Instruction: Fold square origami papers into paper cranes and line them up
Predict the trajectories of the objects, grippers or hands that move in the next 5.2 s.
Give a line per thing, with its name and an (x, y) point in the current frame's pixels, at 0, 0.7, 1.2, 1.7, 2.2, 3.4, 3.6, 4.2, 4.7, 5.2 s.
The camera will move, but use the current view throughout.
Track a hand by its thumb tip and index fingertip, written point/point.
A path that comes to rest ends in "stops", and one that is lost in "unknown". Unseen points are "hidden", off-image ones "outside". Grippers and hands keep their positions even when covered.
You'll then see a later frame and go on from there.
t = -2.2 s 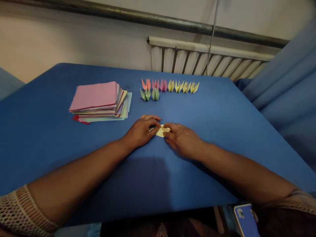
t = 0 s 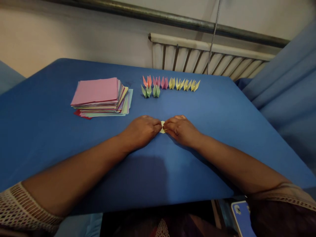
pale yellow folded origami paper: (162, 127) (163, 128) (164, 128) (163, 127) (165, 127) (163, 127) (163, 128) (160, 115) (159, 122) (160, 122)
left hand: (160, 131)/(160, 132) (161, 128)/(162, 128) (160, 124)/(162, 125) (156, 123)/(157, 125) (162, 126)/(160, 126) (160, 125)/(162, 121) (160, 125)/(162, 120) (156, 118)/(157, 118) (155, 128)/(157, 127) (157, 125)/(155, 127)
right hand: (165, 131)/(164, 131) (166, 128)/(164, 128) (167, 124)/(165, 124) (169, 123)/(170, 124) (168, 122)/(170, 123) (164, 126)/(166, 123) (166, 126)/(165, 123) (164, 118)/(162, 118) (163, 126)/(163, 127) (165, 125)/(165, 127)

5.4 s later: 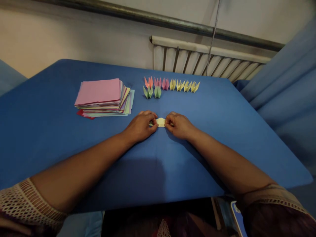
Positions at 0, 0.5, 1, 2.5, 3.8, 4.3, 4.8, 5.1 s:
right hand: (166, 124)/(167, 126) (169, 123)/(170, 124) (164, 128)/(162, 131) (167, 132)/(162, 130) (164, 124)/(161, 126) (162, 125)/(161, 125) stops

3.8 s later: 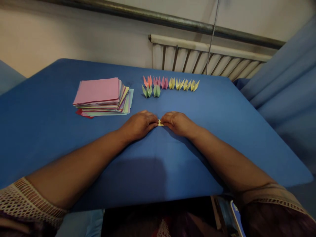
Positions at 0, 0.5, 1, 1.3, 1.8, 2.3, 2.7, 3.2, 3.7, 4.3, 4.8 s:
left hand: (158, 125)/(159, 126) (158, 125)/(157, 126) (157, 123)/(156, 125) (156, 122)/(159, 121) (157, 120)/(158, 121) (156, 121)/(158, 120) (155, 129)/(158, 125) (151, 137)/(152, 128) (149, 131)/(147, 133) (159, 123)/(158, 121) (161, 118)/(153, 120)
right hand: (163, 124)/(160, 125) (161, 124)/(160, 124) (161, 123)/(161, 123) (162, 122)/(161, 122) (163, 122)/(160, 121) (163, 121)/(162, 123) (163, 131)/(161, 124) (162, 136)/(164, 123) (161, 136)/(162, 123) (161, 135)/(161, 124) (160, 128)/(163, 114)

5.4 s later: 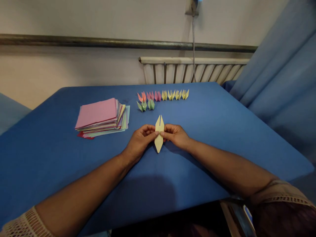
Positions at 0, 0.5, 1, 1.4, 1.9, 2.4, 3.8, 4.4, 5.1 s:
left hand: (160, 133)/(156, 131) (159, 132)/(153, 129) (158, 132)/(158, 129) (158, 132)/(157, 128) (161, 139)/(160, 129) (159, 132)/(154, 133) (162, 134)/(156, 135) (163, 136)/(157, 138) (158, 132)/(156, 137)
right hand: (158, 134)/(162, 135) (160, 131)/(164, 134) (162, 129)/(161, 125) (161, 130)/(160, 126) (160, 130)/(163, 127) (159, 132)/(164, 129) (160, 131)/(164, 131) (158, 132)/(165, 128) (160, 132)/(163, 135)

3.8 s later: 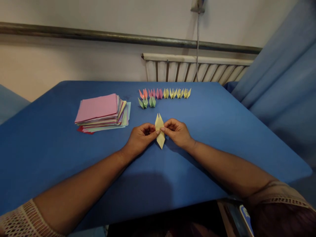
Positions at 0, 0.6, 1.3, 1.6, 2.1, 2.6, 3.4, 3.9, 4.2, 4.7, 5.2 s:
pale yellow folded origami paper: (160, 131) (161, 132) (159, 131) (160, 130) (160, 127) (157, 128) (158, 131) (159, 130) (161, 129) (159, 123) (160, 127)
left hand: (162, 132)/(157, 133) (163, 133)/(157, 136) (159, 129)/(156, 135) (159, 128)/(157, 134) (162, 131)/(159, 130) (160, 129)/(162, 130) (159, 130)/(157, 132) (159, 130)/(153, 120) (158, 133)/(159, 128) (160, 130)/(154, 127) (160, 128)/(158, 133)

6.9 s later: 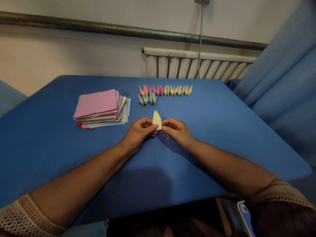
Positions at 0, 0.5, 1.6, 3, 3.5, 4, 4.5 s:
pale yellow folded origami paper: (157, 121) (164, 122) (162, 122) (155, 117) (164, 114) (164, 116) (165, 117)
left hand: (161, 127)/(155, 126) (164, 130)/(162, 126) (164, 129)/(160, 125) (159, 119)/(154, 119) (169, 119)/(165, 116) (168, 119)/(167, 118) (169, 121)/(167, 119)
right hand: (159, 129)/(161, 128) (166, 126)/(164, 125) (161, 128)/(164, 127) (158, 121)/(161, 124) (167, 114)/(169, 113) stops

